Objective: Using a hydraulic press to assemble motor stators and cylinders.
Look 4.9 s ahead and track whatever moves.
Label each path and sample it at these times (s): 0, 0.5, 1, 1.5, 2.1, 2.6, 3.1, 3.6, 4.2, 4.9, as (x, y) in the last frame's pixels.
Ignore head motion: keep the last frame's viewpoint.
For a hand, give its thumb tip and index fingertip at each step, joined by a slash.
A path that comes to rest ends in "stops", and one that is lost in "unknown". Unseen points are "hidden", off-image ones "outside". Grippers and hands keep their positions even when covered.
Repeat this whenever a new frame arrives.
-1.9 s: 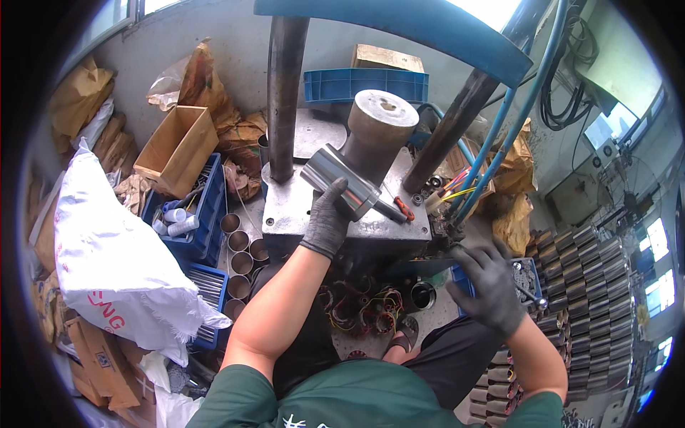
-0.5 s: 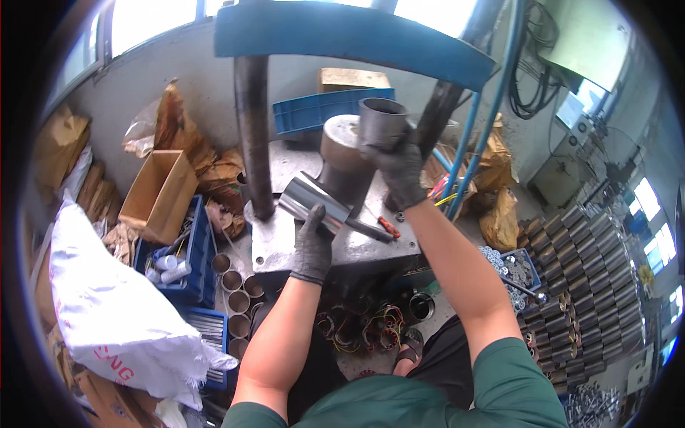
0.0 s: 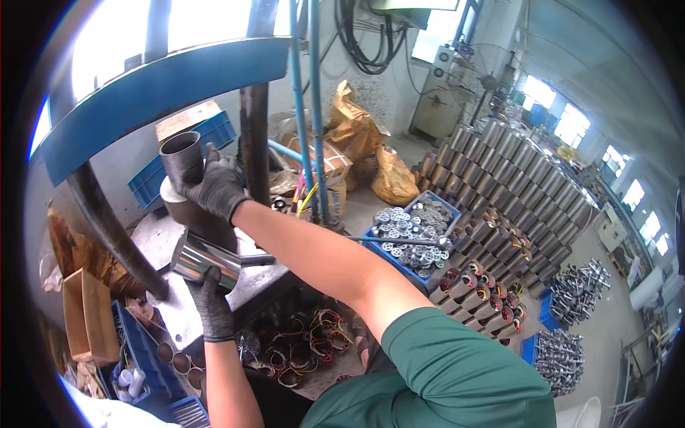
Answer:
shiny steel cylinder housing: (207, 262) (295, 274) (419, 306) (468, 349) (489, 269) (488, 265) hidden hidden hidden hidden
left hand: (214, 271)/(195, 253) (303, 300)/(282, 267) (303, 341)/(304, 318) (280, 353)/(280, 336) (274, 354)/(269, 339) (279, 356)/(272, 343) (288, 324)/(284, 309) (284, 310)/(280, 293) (287, 319)/(278, 301) (288, 326)/(280, 308)
right hand: (179, 186)/(217, 141) (316, 275)/(287, 267) (420, 302)/(419, 307) (471, 349)/(469, 352) (495, 272)/(493, 275) (494, 265)/(492, 270) (408, 252)/(404, 254) (325, 350)/(325, 345) (320, 354)/(319, 348) (334, 399)/(331, 399)

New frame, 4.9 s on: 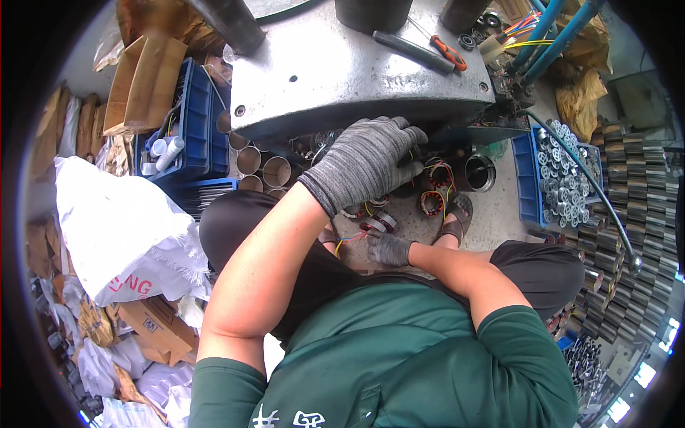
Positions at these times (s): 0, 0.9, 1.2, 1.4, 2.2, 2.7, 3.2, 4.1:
red wound stator with wires: (378, 221) (375, 236) (411, 208) (451, 181) (438, 132) (376, 116) (311, 92) (302, 47)
red wound stator with wires: hidden hidden (434, 176) (458, 165) (469, 153) (453, 161) (475, 152) (380, 125)
left hand: (415, 167)/(419, 136) (417, 164)/(419, 139) (422, 193)/(437, 139) (437, 196)/(465, 127) (449, 168)/(460, 106) (302, 60)/(306, 15) (302, 38)/(298, 18) (420, 130)/(431, 100)
right hand: (378, 255)/(375, 252) (375, 243)/(376, 224) (421, 200)/(421, 188) (457, 172)/(456, 152) (480, 121)/(473, 111) (453, 137)/(451, 124) (504, 117)/(493, 106) (416, 102)/(424, 80)

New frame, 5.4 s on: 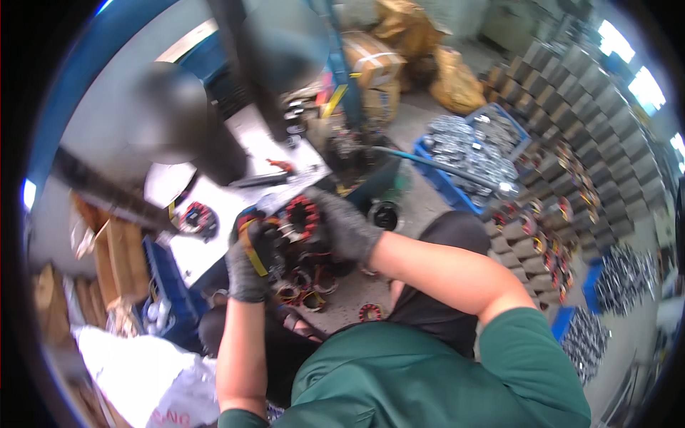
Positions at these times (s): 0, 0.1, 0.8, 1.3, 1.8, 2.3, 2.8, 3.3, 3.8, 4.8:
red wound stator with wires: (301, 218) (312, 216) (312, 221) (311, 225) (298, 232) (304, 216) (286, 219) (296, 196) (249, 124) (147, 75)
left hand: (259, 222)/(261, 211) (270, 219)/(274, 211) (303, 231)/(303, 221) (309, 229)/(302, 207) (311, 228)/(294, 216) (294, 257)/(278, 206) (297, 263)/(289, 221) (315, 240)/(300, 201) (253, 168)/(239, 142) (139, 81)/(141, 74)
right hand: (307, 191)/(295, 202) (317, 188)/(305, 199) (312, 209)/(305, 205) (312, 237)/(305, 203) (295, 246)/(291, 209) (310, 174)/(287, 201) (295, 193)/(277, 174) (287, 217)/(292, 154) (312, 162)/(343, 88) (284, 256)/(280, 222)

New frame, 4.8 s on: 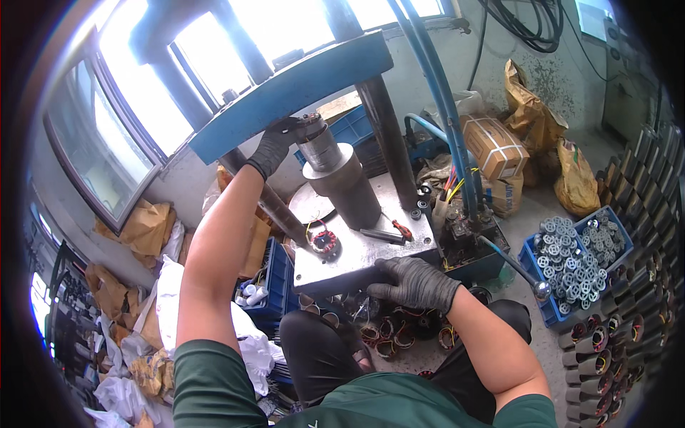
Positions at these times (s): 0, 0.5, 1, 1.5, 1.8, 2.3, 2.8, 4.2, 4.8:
shiny steel cylinder housing: hidden hidden hidden hidden hidden (299, 343) (271, 226) (292, 107) (298, 107)
press control lever with ball knob: (512, 262) (512, 262) (512, 262) (512, 262) (512, 262) (503, 208) (493, 210) (503, 210) (505, 214)
left hand: (303, 130)/(304, 124) (315, 130)/(313, 129) (298, 197)/(286, 173) (326, 357)/(320, 354) (328, 361)/(319, 360) (288, 348)/(288, 350) (262, 237)/(275, 218) (286, 94)/(286, 95) (306, 95)/(292, 91)
right hand: (372, 290)/(380, 269) (380, 299)/(382, 274) (403, 296)/(395, 272) (503, 278)/(494, 242) (572, 265)/(570, 242) (540, 156)/(547, 135) (525, 162)/(539, 139) (523, 170)/(533, 147) (527, 164)/(526, 151)

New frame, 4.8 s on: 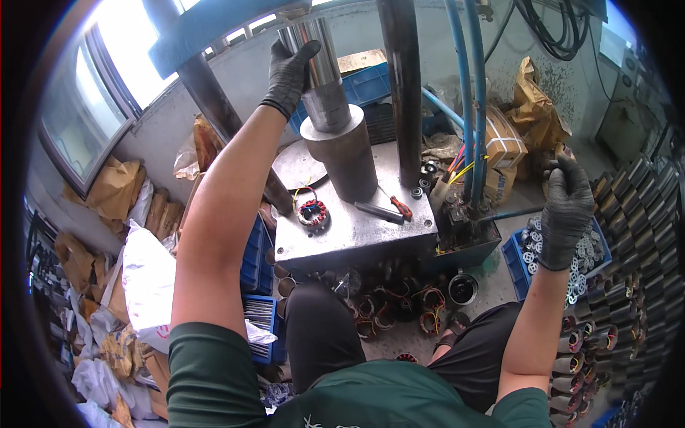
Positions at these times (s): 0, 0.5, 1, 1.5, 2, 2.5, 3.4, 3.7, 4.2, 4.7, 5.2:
dull grey metal sleeve: (329, 111) (332, 107) (339, 109) (338, 109) (340, 109) (340, 110) (340, 113) (336, 115) (343, 112) stops
shiny steel cylinder housing: (310, 53) (311, 60) (311, 60) (311, 60) (311, 60) (311, 60) (311, 60) (311, 60) (325, 69) (327, 77) (330, 82)
press control lever with ball knob: (521, 212) (509, 240) (504, 273) stops
left hand: (319, 43)/(300, 37) (329, 84)/(304, 69) (337, 93)/(321, 81) (343, 96)/(324, 82) (342, 94)/(321, 82) (344, 94)/(323, 82) (350, 89)/(328, 73) (331, 78)/(323, 71) (344, 92)/(320, 78) (347, 93)/(320, 79) (348, 97)/(330, 91)
right hand: (557, 170)/(557, 157) (534, 251)/(533, 238) (502, 342)/(514, 341) (506, 334)/(518, 335) (509, 330)/(519, 332) (513, 326)/(517, 321) (504, 339)/(510, 333) (510, 330)/(516, 329) (509, 330)/(515, 329) (510, 336)/(512, 328) (512, 336)/(512, 325)

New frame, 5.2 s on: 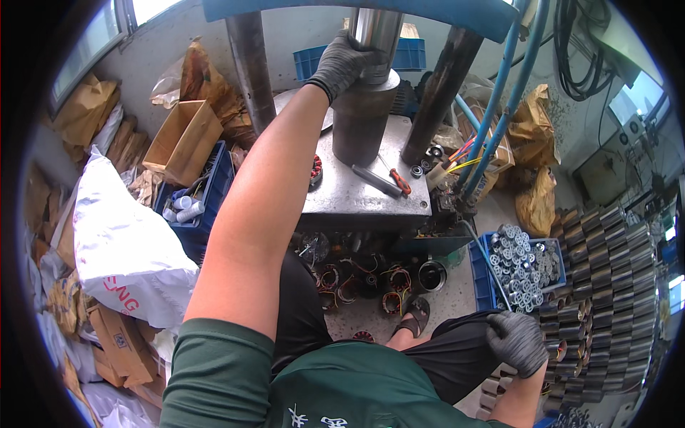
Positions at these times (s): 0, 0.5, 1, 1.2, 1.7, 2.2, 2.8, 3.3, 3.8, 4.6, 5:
dull grey metal sleeve: (375, 75) (374, 77) (374, 78) (372, 78) (372, 79) (369, 78) (348, 81) (352, 185) (371, 200) (416, 105) (385, 59)
shiny steel cylinder housing: (377, 36) (376, 41) (376, 43) (374, 43) (373, 44) (373, 44) (359, 43) (329, 161) (342, 171) (273, 150) (299, 150)
press control lever with ball knob: (489, 265) (492, 263) (493, 262) (492, 264) (492, 259) (504, 247) (525, 199) (534, 224) (526, 272) stops
left hand: (386, 57)/(363, 46) (382, 61)/(360, 50) (385, 63)/(362, 52) (382, 61)/(360, 50) (383, 64)/(359, 52) (383, 61)/(360, 45) (353, 57)/(334, 34) (323, 163)/(317, 152) (330, 172)/(346, 167) (281, 161)/(284, 147) (321, 167)/(314, 138)
right hand: (493, 329)/(493, 319) (502, 319)/(499, 307) (505, 317)/(502, 303) (503, 321)/(499, 309) (514, 307)/(510, 292) (538, 256)/(540, 243) (523, 115)/(543, 115) (536, 171)/(558, 146) (379, 239)/(399, 176) (392, 132)/(422, 95) (364, 82)/(398, 62)

